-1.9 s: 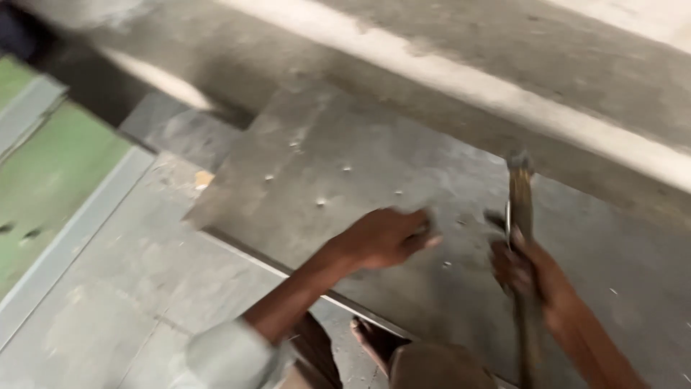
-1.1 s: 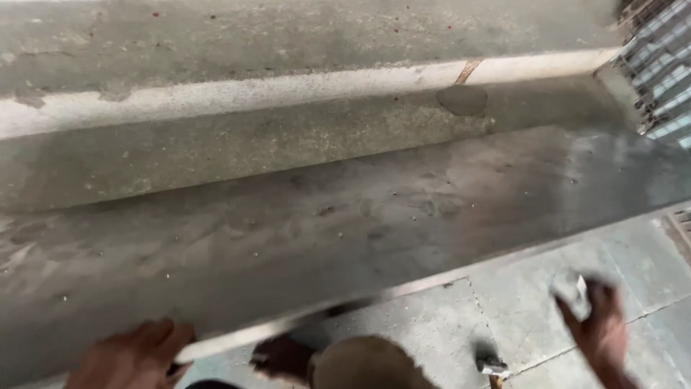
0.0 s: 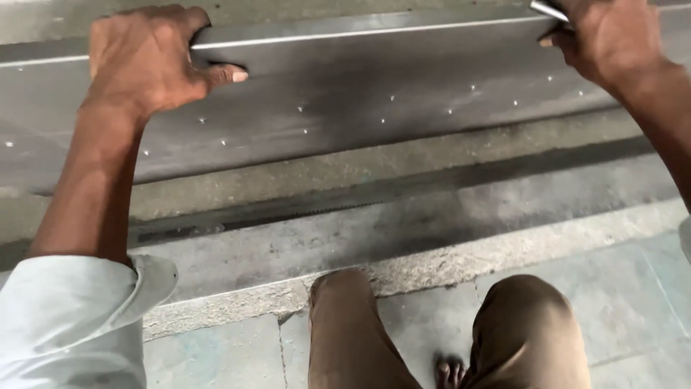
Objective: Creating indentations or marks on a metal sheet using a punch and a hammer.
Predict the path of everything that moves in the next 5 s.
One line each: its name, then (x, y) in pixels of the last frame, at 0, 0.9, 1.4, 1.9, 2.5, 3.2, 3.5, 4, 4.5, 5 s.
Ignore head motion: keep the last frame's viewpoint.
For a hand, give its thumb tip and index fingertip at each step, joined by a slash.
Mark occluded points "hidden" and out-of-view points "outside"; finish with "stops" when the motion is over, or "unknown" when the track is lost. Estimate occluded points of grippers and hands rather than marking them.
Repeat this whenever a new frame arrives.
long perforated metal sheet: (345, 92) (423, 114) (424, 117) (424, 119) (407, 159) (458, 196) (476, 209) (384, 225) (391, 224) (395, 223)
thin pointed metal punch: (550, 11) (658, 97) (627, 96) (597, 95) (523, 81) outside (637, 365) (620, 321) (536, 229) (529, 228)
left hand: (235, 80)/(192, 43) (216, 130)/(200, 105) unknown
right hand: (550, 39)/(576, 20) (641, 139)/(640, 104) unknown

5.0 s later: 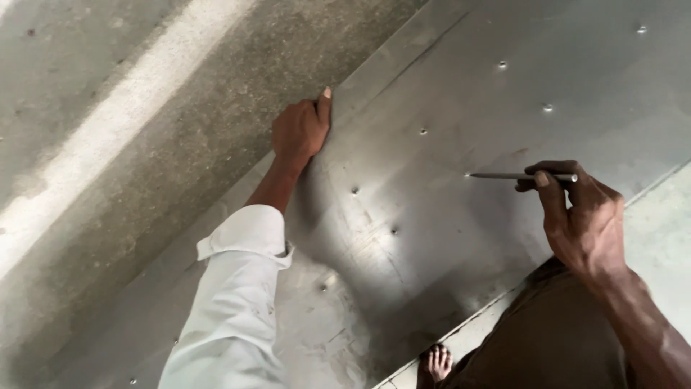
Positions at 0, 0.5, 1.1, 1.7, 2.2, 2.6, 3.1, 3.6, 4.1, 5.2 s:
long perforated metal sheet: (378, 216) (372, 220) (371, 214) (293, 193) (336, 204) (388, 229) (372, 216) (374, 218) (372, 220) (377, 214)
thin pointed metal punch: (524, 176) (501, 178) (498, 175) (339, 134) (340, 190) (449, 203) (521, 177) (506, 191) (519, 201) (484, 214)
left hand: (324, 94)/(312, 119) (321, 93)/(309, 118) (320, 91)/(307, 116) (318, 101)/(308, 142) (322, 88)/(310, 125) (338, 93)/(324, 127) (321, 91)/(306, 115) (324, 90)/(310, 116) (326, 90)/(311, 119) (327, 79)/(316, 111)
right hand: (538, 171)/(537, 168) (508, 173)/(510, 169) (506, 178)/(508, 172) (373, 122)/(360, 121) (362, 178)/(352, 184) (479, 203)/(453, 208) (554, 174)/(542, 175) (520, 194)/(519, 187) (537, 225)/(517, 218) (493, 216)/(485, 210)

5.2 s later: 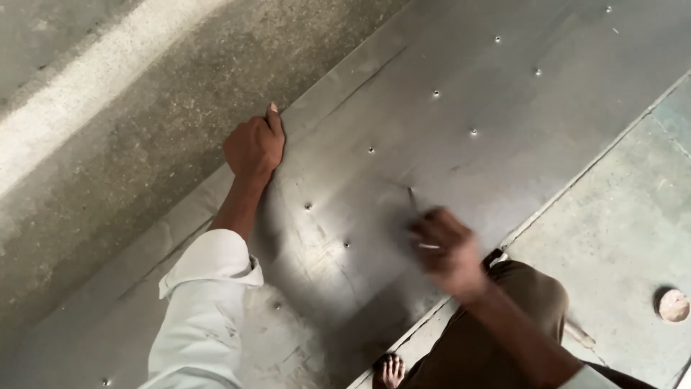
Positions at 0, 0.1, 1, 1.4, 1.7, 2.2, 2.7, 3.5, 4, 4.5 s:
long perforated metal sheet: (329, 229) (329, 236) (401, 263) (422, 245) (445, 200) stops
thin pointed metal punch: (420, 218) (456, 205) (543, 210) (576, 211) (480, 178) (462, 168) (437, 176) (430, 187) (501, 139) (471, 141)
left hand: (271, 109)/(265, 139) (271, 114)/(266, 146) (318, 133)/(298, 145) (325, 149)/(301, 142) (365, 204)/(370, 159) (365, 217)/(373, 172) (375, 210)/(377, 145) (361, 203)/(362, 134) (357, 204)/(356, 139) (352, 202)/(353, 136)
right hand: (427, 220)/(421, 215) (458, 201)/(448, 202) unknown

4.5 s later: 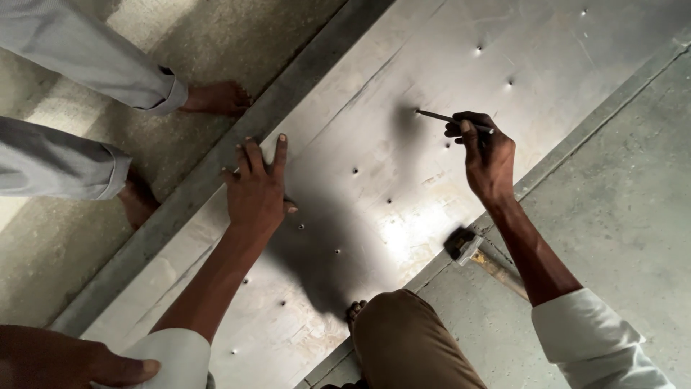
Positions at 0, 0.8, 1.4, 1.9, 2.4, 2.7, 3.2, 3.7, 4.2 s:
thin pointed metal punch: (455, 121) (451, 95) (455, 117) (417, 145) (505, 175) (509, 177) (457, 205) (478, 185) (486, 177)
left hand: (297, 208)/(282, 138) (309, 210)/(301, 128) (217, 151)/(209, 151) (235, 152)/(237, 158) (244, 141)/(237, 149) (242, 135)/(239, 142) (273, 133)/(255, 124) (311, 161)/(321, 127) (329, 156)/(326, 133)
right hand: (469, 117)/(461, 116) (444, 92)/(447, 99) (454, 119)/(445, 125) (435, 139)/(431, 132) (520, 174)/(501, 175) (523, 176)/(503, 179) (455, 219)/(446, 213) (485, 162)/(474, 162) (495, 167)/(473, 170)

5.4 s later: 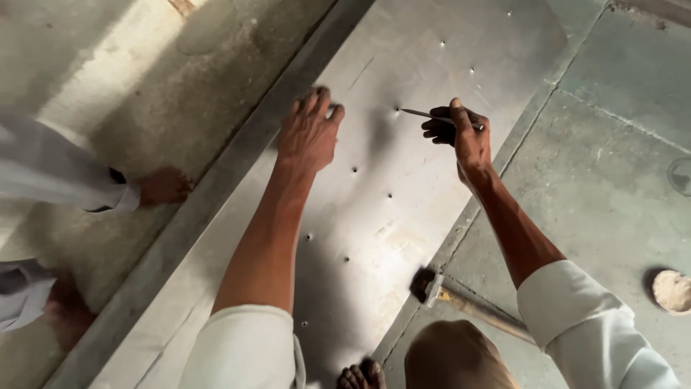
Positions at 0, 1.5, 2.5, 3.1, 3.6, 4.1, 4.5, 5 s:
thin pointed metal punch: (441, 118) (436, 102) (411, 114) (377, 100) (458, 135) (449, 145) (405, 141) (425, 118)
left hand: (331, 134)/(334, 108) (358, 110)/(360, 68) (360, 104)/(362, 62) (360, 98)/(362, 58) (356, 89)/(359, 51) (360, 87)/(362, 47) (364, 85)/(364, 46) (364, 91)/(366, 51)
right hand: (457, 100)/(435, 113) (446, 83)/(426, 103) (405, 122)/(403, 125) (368, 118)/(372, 113) (471, 116)/(444, 128) (464, 132)/(440, 141) (412, 152)/(409, 161) (433, 110)/(419, 119)

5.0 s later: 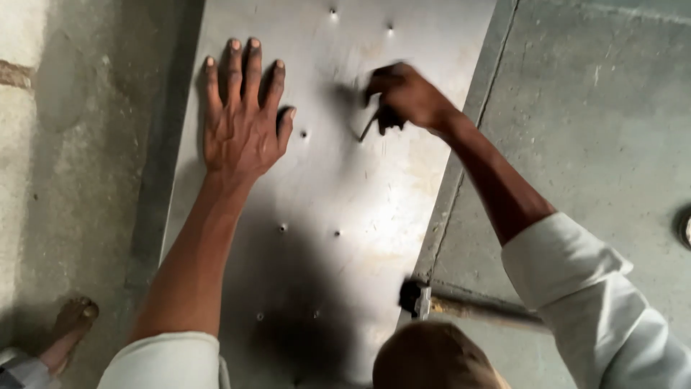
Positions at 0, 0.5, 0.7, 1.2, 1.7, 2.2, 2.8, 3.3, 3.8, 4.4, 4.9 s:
thin pointed metal punch: (374, 117) (423, 68) (400, 36) (391, 15) (354, 50) outside (453, 39) (442, 11) (395, 15) (462, 240) outside
left hand: (291, 109)/(275, 61) (293, 119)/(278, 72) (294, 117)/(282, 72) (294, 114)/(281, 68) (293, 115)/(281, 68) (294, 112)/(280, 64) (295, 114)/(280, 64) (293, 112)/(279, 63) (293, 114)/(280, 66) (304, 99)/(293, 46) (316, 130)/(300, 72)
right hand: (379, 107)/(367, 119) (437, 55)/(409, 67) (416, 19)/(388, 32) outside/(377, 11) (352, 42)/(352, 52) outside (462, 26)/(435, 30) outside/(418, 12) (395, 11)/(399, 29) (457, 253)/(457, 230) outside

